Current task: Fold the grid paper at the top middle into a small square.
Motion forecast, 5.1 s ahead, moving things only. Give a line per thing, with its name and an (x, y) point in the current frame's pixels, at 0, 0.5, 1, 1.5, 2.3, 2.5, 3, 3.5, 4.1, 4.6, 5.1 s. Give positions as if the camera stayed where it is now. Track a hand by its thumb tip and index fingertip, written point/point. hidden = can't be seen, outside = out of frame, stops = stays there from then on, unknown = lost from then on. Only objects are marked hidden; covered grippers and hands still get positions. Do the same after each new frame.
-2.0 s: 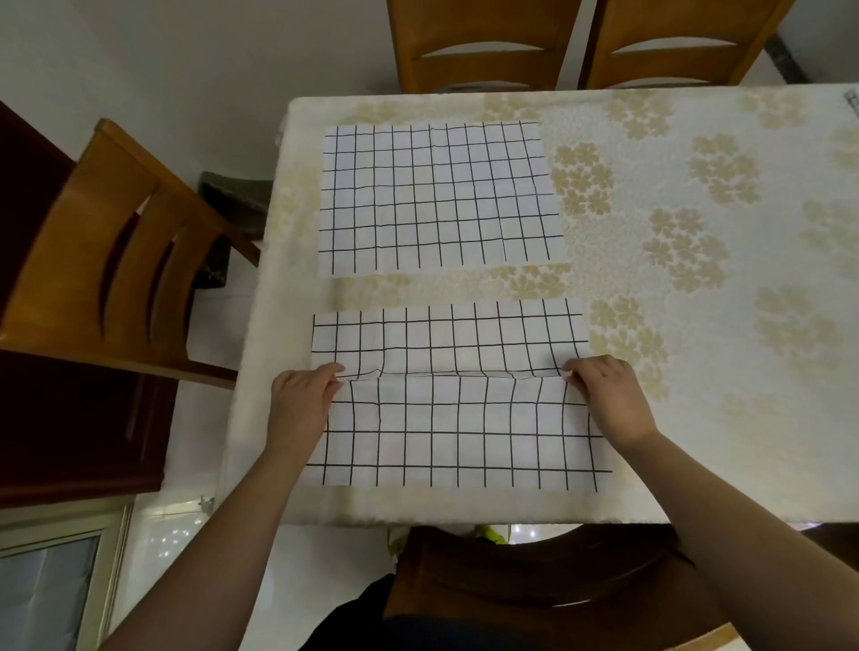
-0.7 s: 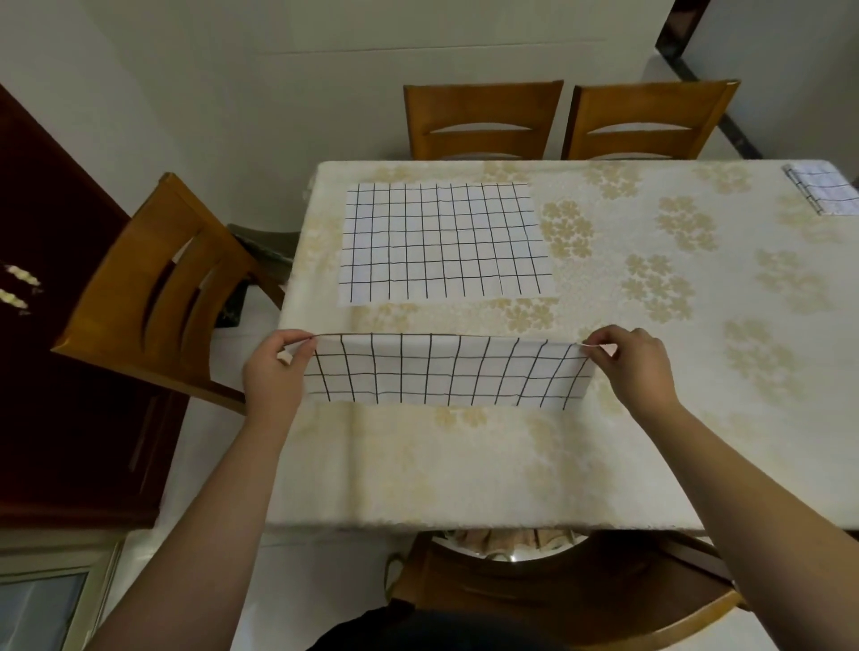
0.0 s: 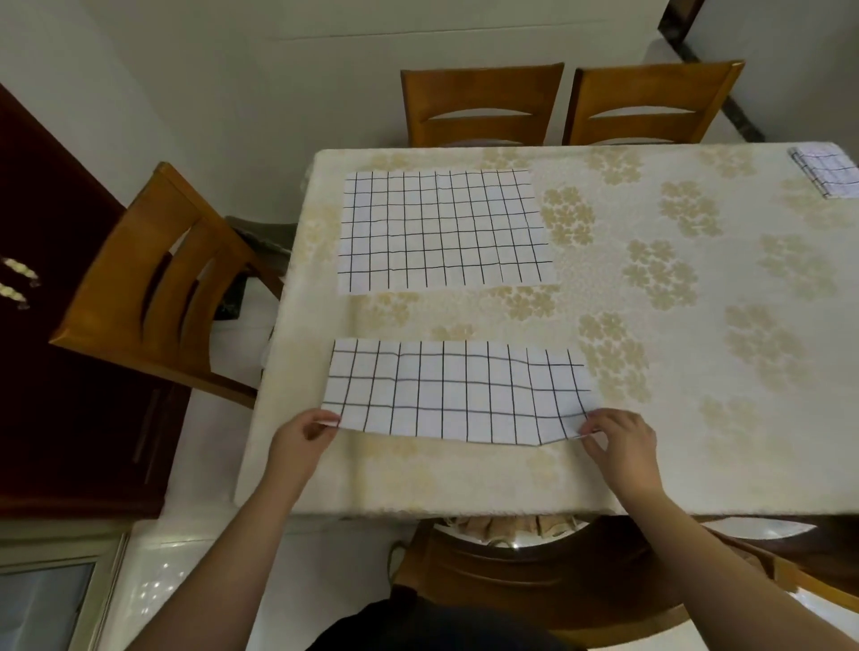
white grid-patterned sheet: (459, 393) (466, 407) (469, 405) (459, 388) (425, 410) (428, 443) (435, 455) (439, 438) (446, 425) (447, 428) (447, 421)
left hand: (334, 432)/(340, 420) (338, 440)/(345, 427) (339, 417)/(343, 410) (328, 421)/(337, 421) (347, 372)/(357, 368) (356, 369)/(396, 385) (407, 423)/(405, 415) (387, 377)/(390, 377) (405, 404)/(407, 407) (399, 424)/(402, 412) (394, 416)/(405, 406)
right hand: (586, 444)/(581, 437) (508, 462)/(503, 432) (476, 457)/(464, 419) (489, 425)/(472, 391) (458, 371)/(440, 360) (486, 364)/(472, 345) (487, 387)/(481, 392) (476, 367)/(470, 365) (485, 403)/(480, 405) (490, 420)/(490, 428) (495, 421)/(488, 424)

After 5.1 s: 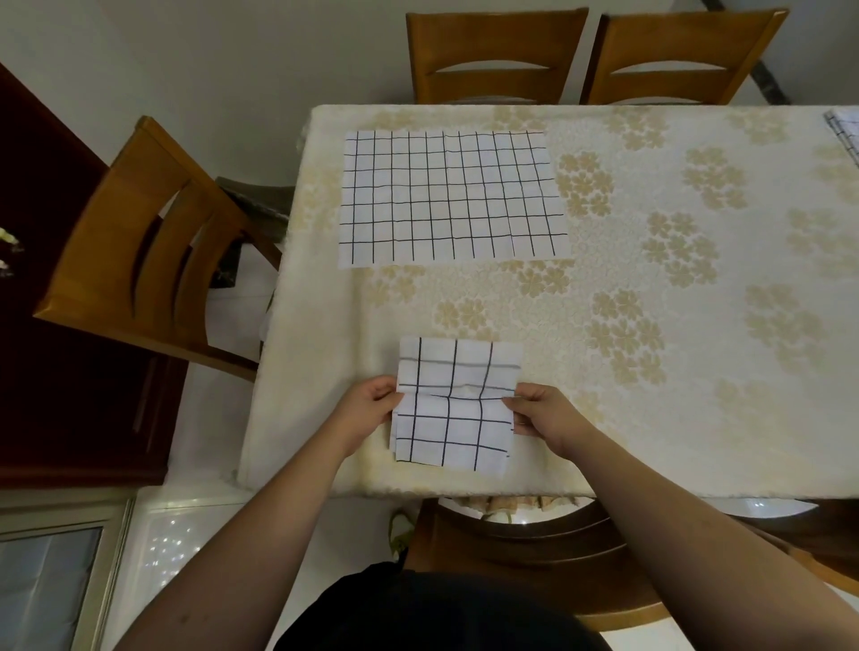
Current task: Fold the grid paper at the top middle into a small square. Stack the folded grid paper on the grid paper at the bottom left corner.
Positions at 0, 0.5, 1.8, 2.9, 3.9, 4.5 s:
white grid-patterned sheet: (456, 403) (447, 426) (456, 423) (454, 425) (487, 421) (538, 483)
left hand: (401, 397)/(412, 387) (407, 396)/(409, 387) (450, 448)/(446, 401) (423, 391)/(423, 389) (441, 409)/(446, 402) (485, 433)/(489, 432)
right hand: (505, 403)/(500, 407) (502, 391)/(491, 392) (465, 443)/(471, 405) (490, 420)/(488, 419) (533, 416)/(527, 418) (592, 509)/(596, 499)

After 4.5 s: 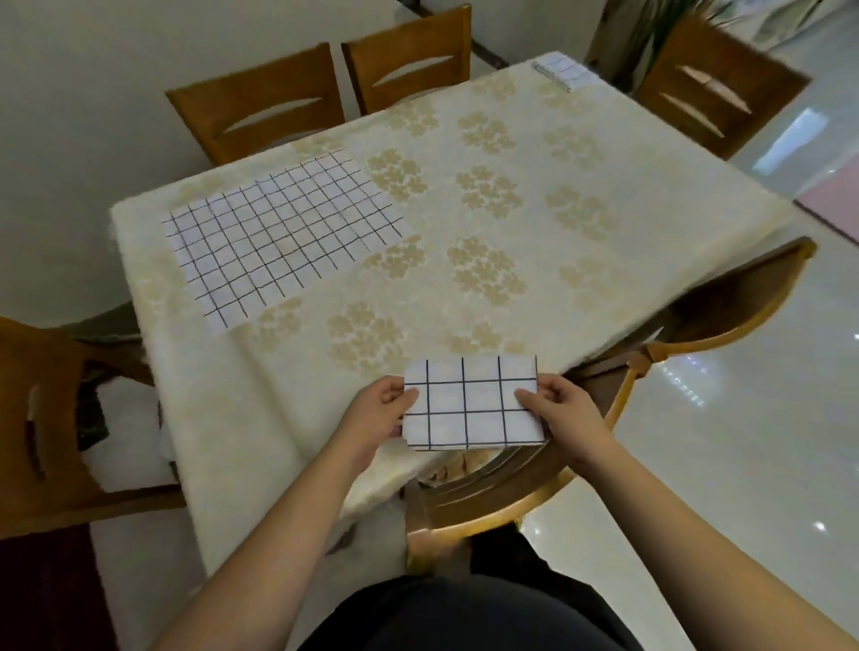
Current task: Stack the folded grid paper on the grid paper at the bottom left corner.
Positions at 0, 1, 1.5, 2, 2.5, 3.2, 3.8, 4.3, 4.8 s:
white grid-patterned sheet: (472, 401) outside outside outside outside outside outside outside outside
left hand: (415, 390)/(418, 388) (852, 525)/(794, 518) (836, 435)/(833, 434) outside outside outside outside outside outside
right hand: (516, 393)/(517, 386) outside outside outside outside outside outside outside outside

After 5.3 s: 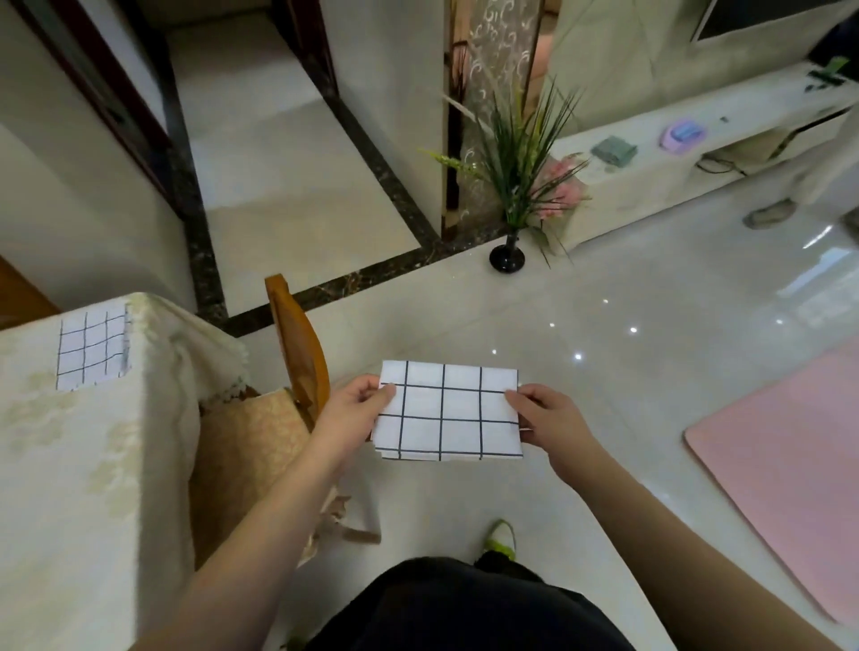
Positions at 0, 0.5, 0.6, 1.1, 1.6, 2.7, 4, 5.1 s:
white grid-patterned sheet: (448, 409) (435, 325) (421, 309) (350, 235) (305, 183) (138, 223) (78, 332) (87, 344)
left hand: (393, 387)/(397, 390) (383, 324)/(387, 326) (372, 307)/(376, 313) (305, 235)/(311, 245) (267, 198)/(273, 199) (108, 256)/(119, 257) (69, 374)/(73, 383) (97, 354)/(64, 371)
right hand: (509, 394)/(504, 403) (478, 303)/(475, 310) (461, 287)/(458, 294) (384, 212)/(382, 218) (326, 166)/(324, 170) (142, 209)/(150, 214) (80, 317)/(80, 316) (103, 338)/(78, 353)

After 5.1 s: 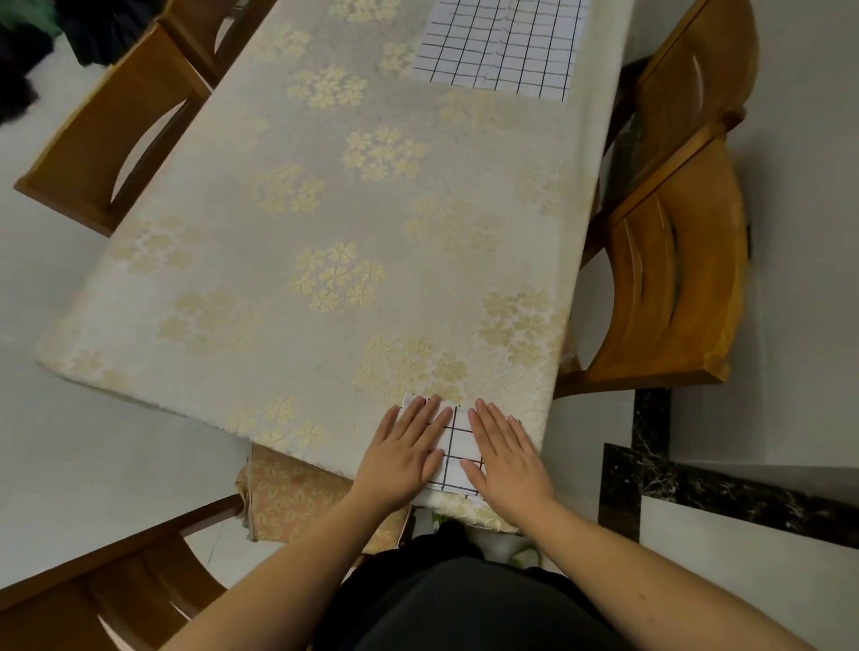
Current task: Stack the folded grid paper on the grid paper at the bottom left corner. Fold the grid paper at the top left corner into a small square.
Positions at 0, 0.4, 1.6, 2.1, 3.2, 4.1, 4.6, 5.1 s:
left hand: (438, 448)/(441, 407) (446, 456)/(441, 407) outside/(332, 629) outside outside outside outside outside
right hand: (466, 459)/(479, 417) (466, 460)/(480, 417) outside/(430, 595) outside outside outside outside outside

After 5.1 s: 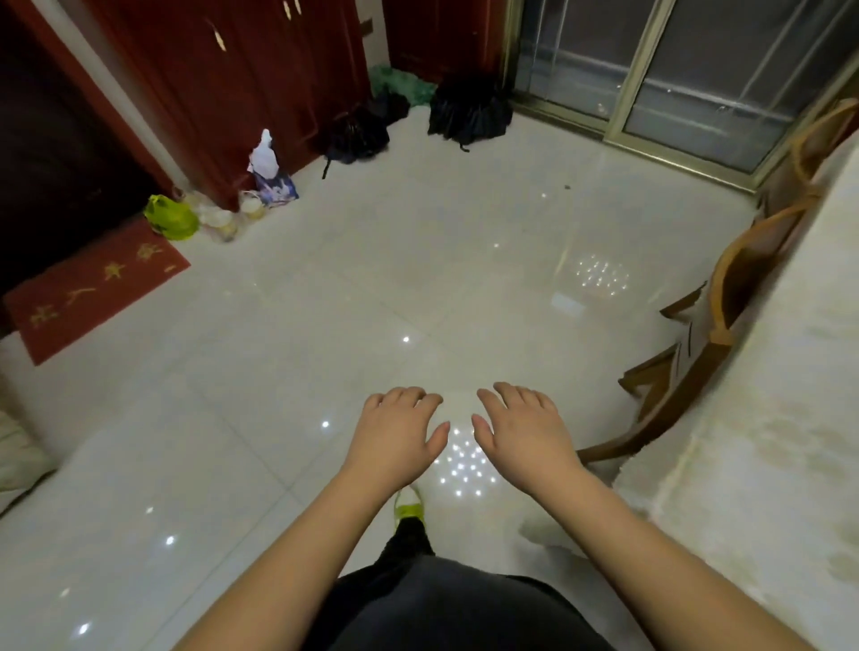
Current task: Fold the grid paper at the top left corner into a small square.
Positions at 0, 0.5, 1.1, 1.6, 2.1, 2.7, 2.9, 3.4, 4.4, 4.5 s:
left hand: (445, 419)/(437, 394) (482, 257)/(483, 250) (615, 186)/(615, 182) (644, 131)/(637, 143) (653, 87)/(655, 89) (758, 50)/(760, 62) (788, 44)/(790, 57) (835, 44)/(846, 54) outside outside
right hand: (477, 415)/(483, 400) (519, 280)/(530, 269) (634, 209)/(645, 204) (664, 144)/(671, 140) (672, 104)/(676, 119) (772, 74)/(776, 89) (800, 64)/(803, 82) outside outside outside

